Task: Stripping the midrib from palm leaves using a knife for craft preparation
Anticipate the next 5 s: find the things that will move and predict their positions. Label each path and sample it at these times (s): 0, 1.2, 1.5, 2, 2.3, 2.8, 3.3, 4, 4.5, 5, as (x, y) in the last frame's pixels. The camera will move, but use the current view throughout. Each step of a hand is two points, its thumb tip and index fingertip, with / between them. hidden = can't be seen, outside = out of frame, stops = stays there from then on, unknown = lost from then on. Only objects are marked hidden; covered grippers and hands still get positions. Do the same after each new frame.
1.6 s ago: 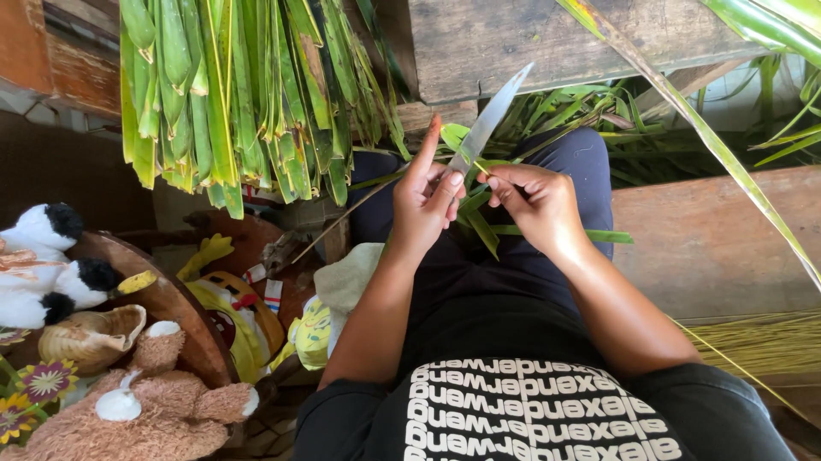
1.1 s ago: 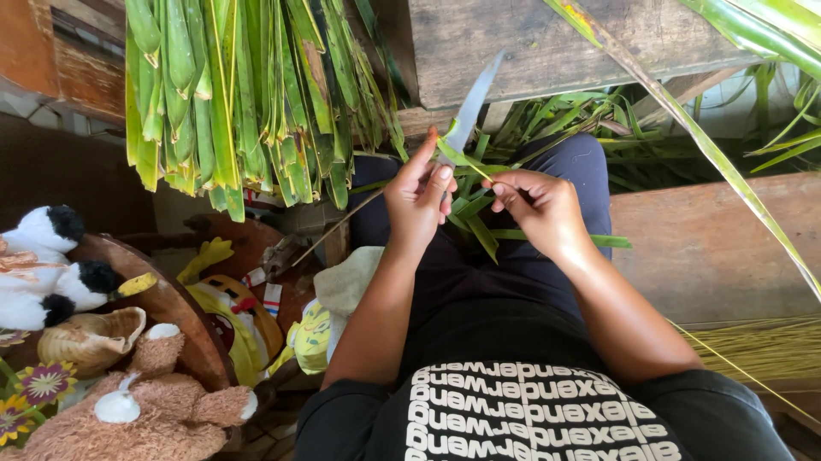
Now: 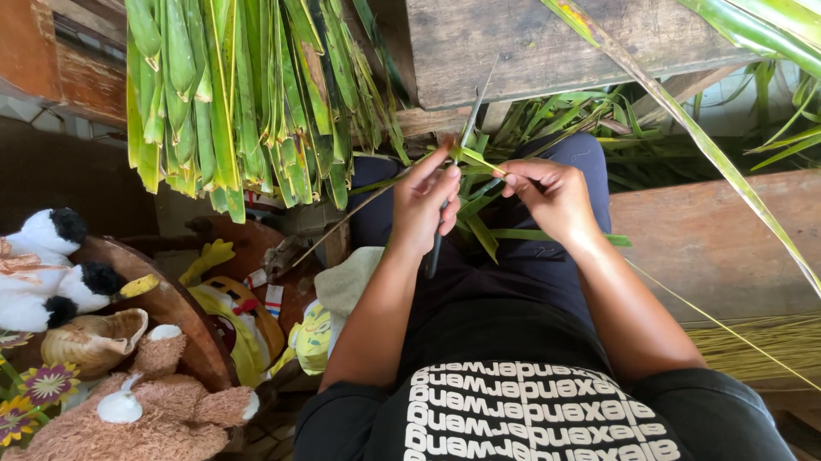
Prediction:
black-handled knife: (459, 151) (485, 173) (473, 171) (465, 156) (466, 152) (468, 149) (464, 145) (439, 139) (463, 147) (493, 178)
palm leaf midrib: (494, 168) (499, 177) (488, 174) (486, 163) (492, 168) (500, 164) (506, 157) (512, 137) (488, 160) (482, 151)
left hand: (454, 171)/(447, 141) (482, 193)/(436, 129) (473, 190)/(433, 130) (471, 177)/(446, 132) (475, 171)/(458, 135) (470, 153)/(461, 128) (466, 154)/(463, 129) (443, 160)/(429, 139) (463, 163)/(457, 123) (485, 197)/(486, 143)
right hand: (506, 180)/(496, 174) (501, 170)/(492, 173) (496, 173)/(488, 171) (499, 176)/(488, 173) (505, 183)/(496, 179) (516, 182)/(505, 178) (525, 174)/(514, 170) (529, 161)/(519, 154) (503, 177)/(490, 171) (501, 168)/(496, 181)

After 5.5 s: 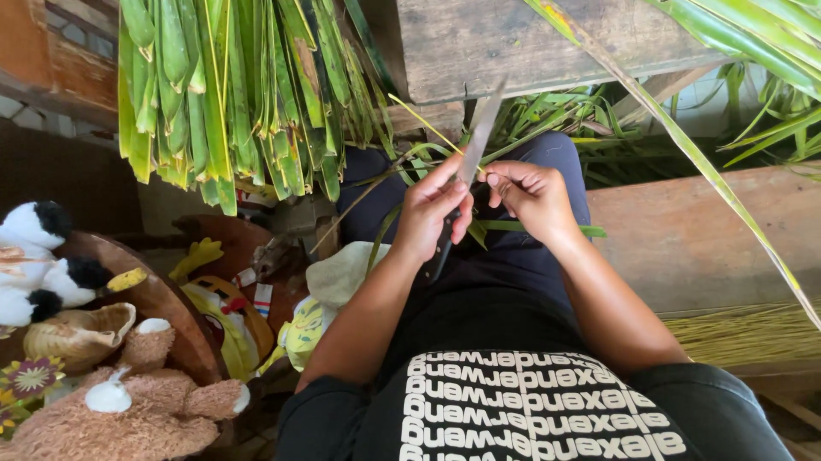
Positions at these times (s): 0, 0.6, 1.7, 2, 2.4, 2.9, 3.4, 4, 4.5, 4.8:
black-handled knife: (467, 173) (452, 156) (443, 150) (465, 160) (457, 164) (463, 172) (438, 155) (426, 148) (430, 156) (495, 188)
palm leaf midrib: (455, 149) (473, 161) (465, 164) (452, 140) (472, 167) (479, 169) (473, 172) (486, 164) (489, 183) (480, 163)
left hand: (462, 187)/(460, 147) (449, 167)/(440, 127) (441, 168)/(433, 134) (461, 180)/(453, 144) (454, 181)/(445, 144) (464, 184)/(451, 142) (439, 168)/(426, 136) (428, 161)/(409, 126) (431, 168)/(414, 129) (490, 204)/(485, 160)
right hand: (495, 181)/(485, 175) (495, 179)/(484, 175) (487, 179)/(474, 180) (483, 169)/(474, 164) (482, 179)/(474, 174) (489, 182)/(483, 177) (490, 184)/(482, 182) (506, 183)/(497, 180) (510, 196)/(502, 192) (505, 182)/(499, 184)

